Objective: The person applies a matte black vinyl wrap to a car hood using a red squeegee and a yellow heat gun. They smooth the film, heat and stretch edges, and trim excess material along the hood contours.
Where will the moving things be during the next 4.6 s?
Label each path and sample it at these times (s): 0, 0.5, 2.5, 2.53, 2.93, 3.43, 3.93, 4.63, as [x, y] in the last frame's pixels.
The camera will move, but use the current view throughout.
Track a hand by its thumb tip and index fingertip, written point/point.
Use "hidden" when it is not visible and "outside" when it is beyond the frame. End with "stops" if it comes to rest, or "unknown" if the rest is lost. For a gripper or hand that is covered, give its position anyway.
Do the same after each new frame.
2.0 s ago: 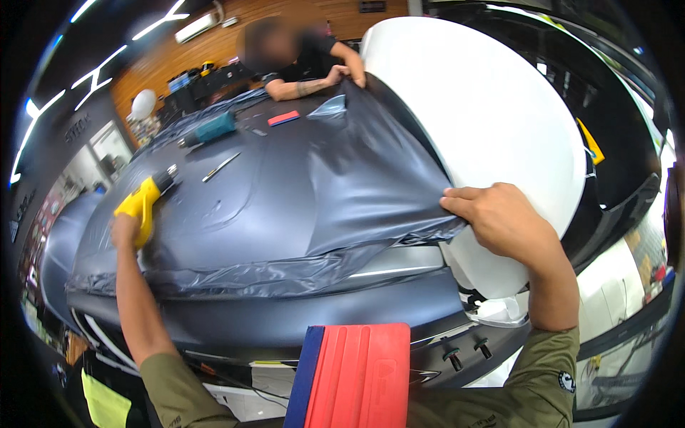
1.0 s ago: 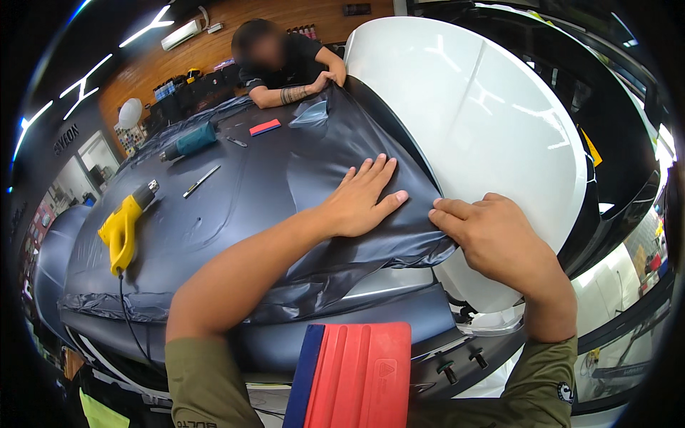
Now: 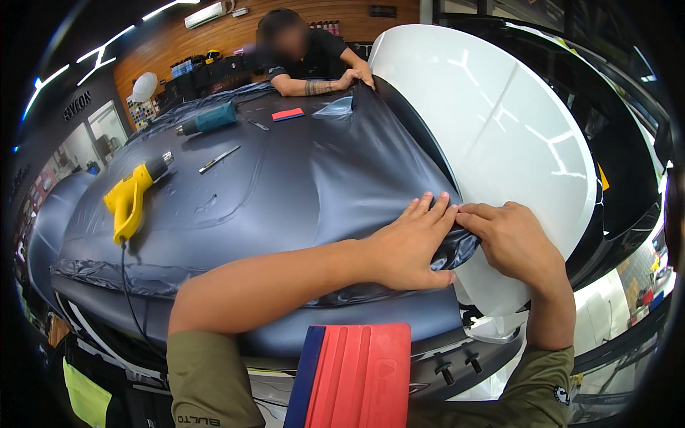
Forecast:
matte black vinyl wrap sheet: [294, 184] [296, 185] [316, 158] [322, 155] [291, 170] [291, 180] stops
left hand: [446, 277]/[447, 205] [442, 275]/[450, 206] [419, 168]/[408, 144] [424, 175]/[415, 149] [448, 275]/[457, 235] [448, 293]/[466, 267] [445, 302]/[470, 272] [438, 324]/[475, 293]
right hand: [485, 231]/[467, 219] [484, 232]/[467, 219] [469, 264]/[468, 256] [470, 264]/[468, 255] [470, 185]/[452, 175] [393, 137]/[385, 130] [396, 136]/[388, 130] [393, 131]/[391, 125]

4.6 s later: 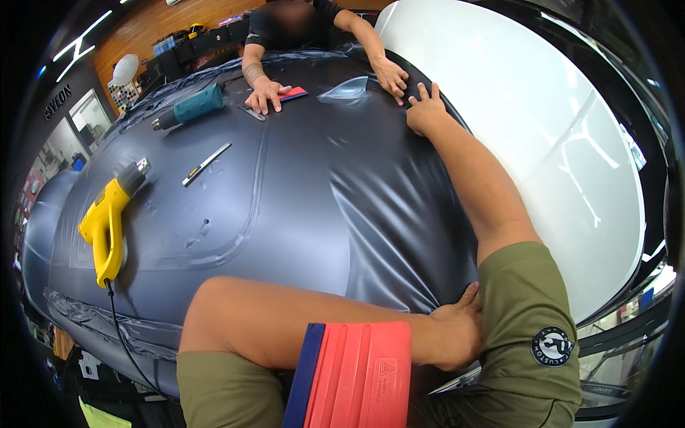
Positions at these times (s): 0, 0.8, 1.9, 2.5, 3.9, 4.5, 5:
red squeegee with blue edge: [353, 374] [353, 376] [397, 97] [401, 112] [372, 115] [382, 132] [395, 131]
left hand: [466, 351]/[502, 319] [454, 333]/[476, 304] [474, 357]/[492, 337] [466, 336]/[492, 309] [473, 339]/[498, 310] [461, 337]/[487, 307] [466, 314]/[454, 300]
right hand: [413, 119]/[409, 110] outside [395, 93]/[399, 95] [410, 118]/[399, 115] [373, 123]/[358, 123] [386, 140]/[373, 137] [391, 135]/[391, 120]

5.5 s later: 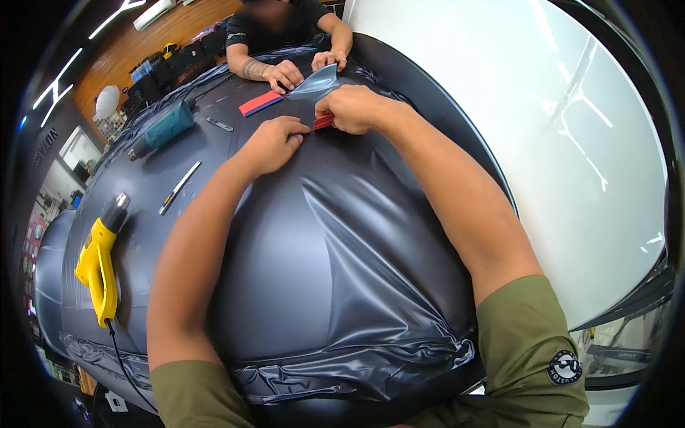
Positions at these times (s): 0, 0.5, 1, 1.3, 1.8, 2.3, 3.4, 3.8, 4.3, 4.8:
red squeegee with blue edge: [324, 122] [361, 90] [372, 47] [367, 57] [368, 56] [367, 56] [366, 67] [363, 69] [320, 123] [381, 96]
left hand: [295, 139]/[302, 130] [305, 134]/[309, 123] [312, 121]/[297, 102] [310, 157]/[302, 117] [317, 165]/[301, 122] [309, 166]/[302, 123] [325, 162]/[304, 120] [314, 138]/[299, 116] [216, 119]/[213, 109] [204, 317]/[196, 290]
right hand: [337, 122]/[322, 120] [366, 85]/[352, 75] [376, 52]/[371, 47] [380, 58]/[372, 49] [381, 60]/[376, 53] [378, 59]/[374, 54] [377, 67]/[368, 55] [372, 71]/[361, 63] [338, 129]/[325, 124] [392, 106]/[382, 97]

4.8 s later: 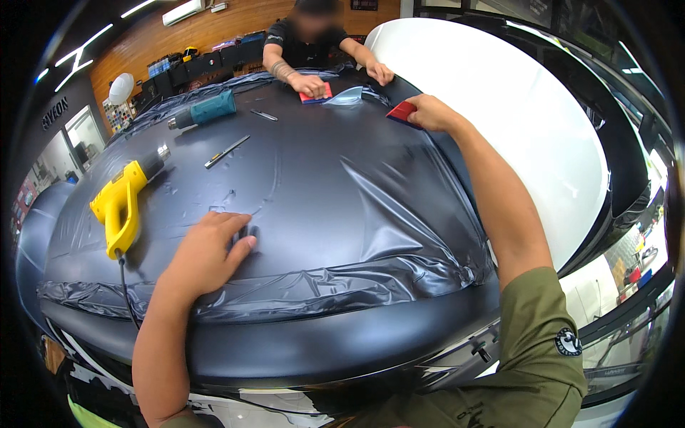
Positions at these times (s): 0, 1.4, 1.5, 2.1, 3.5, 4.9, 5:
red squeegee with blue edge: [404, 112] [261, 172] [261, 172] [274, 176] stops
matte black vinyl wrap sheet: [300, 177] [300, 177] [300, 177] [300, 177] [285, 180] [295, 189] [293, 189]
left hand: [249, 243]/[245, 221] [217, 218]/[214, 212] [215, 219]/[213, 212] [201, 204]/[200, 199] [192, 264]/[188, 254] [411, 247]/[426, 229] [415, 240]/[424, 221]
right hand: [410, 121]/[403, 114] [269, 178]/[262, 162] [278, 168]/[268, 148] [427, 199]/[421, 185] [415, 259]/[415, 253] [478, 234]/[472, 223] [479, 234]/[473, 223]

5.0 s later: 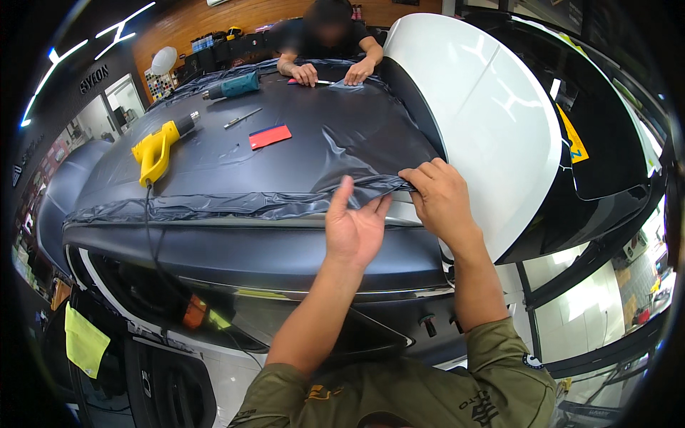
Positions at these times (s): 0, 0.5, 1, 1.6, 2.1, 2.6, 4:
left hand: [346, 181]/[364, 172] [368, 190]/[382, 184] [376, 169]/[386, 162] [390, 186]/[403, 183] [389, 186]/[399, 181] [385, 187]/[394, 179] [391, 264]/[393, 246]
right hand: [415, 190]/[406, 177] [424, 191]/[417, 173] [404, 126]/[385, 124] [402, 131]/[386, 128] [399, 134]/[384, 131] [392, 140]/[378, 137] [450, 190]/[436, 181]

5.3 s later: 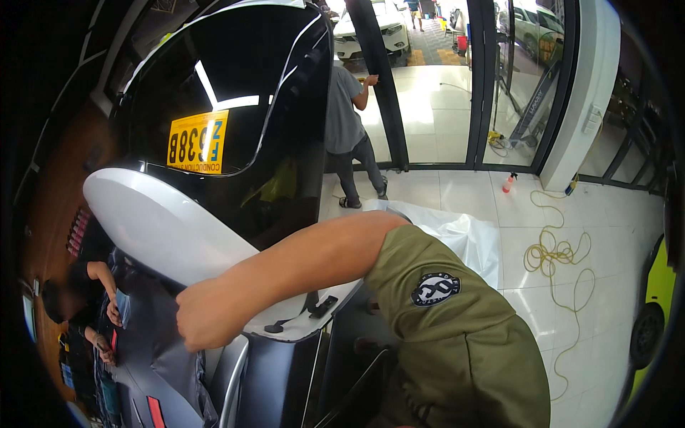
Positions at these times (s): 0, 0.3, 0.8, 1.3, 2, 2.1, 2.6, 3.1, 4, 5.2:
yellow heat gun: hidden hidden hidden hidden [92, 410] [92, 414] [93, 389] [89, 366] [99, 405] outside
matte black vinyl wrap sheet: [155, 374] [162, 377] [158, 411] [168, 427] stops
left hand: [147, 397]/[143, 393] [145, 425]/[135, 419] unknown
right hand: [210, 339]/[209, 335] [204, 339]/[205, 336] [206, 324]/[202, 329] [204, 316]/[199, 327] [207, 316]/[201, 326] [206, 317]/[201, 327] [209, 315]/[204, 326] stops

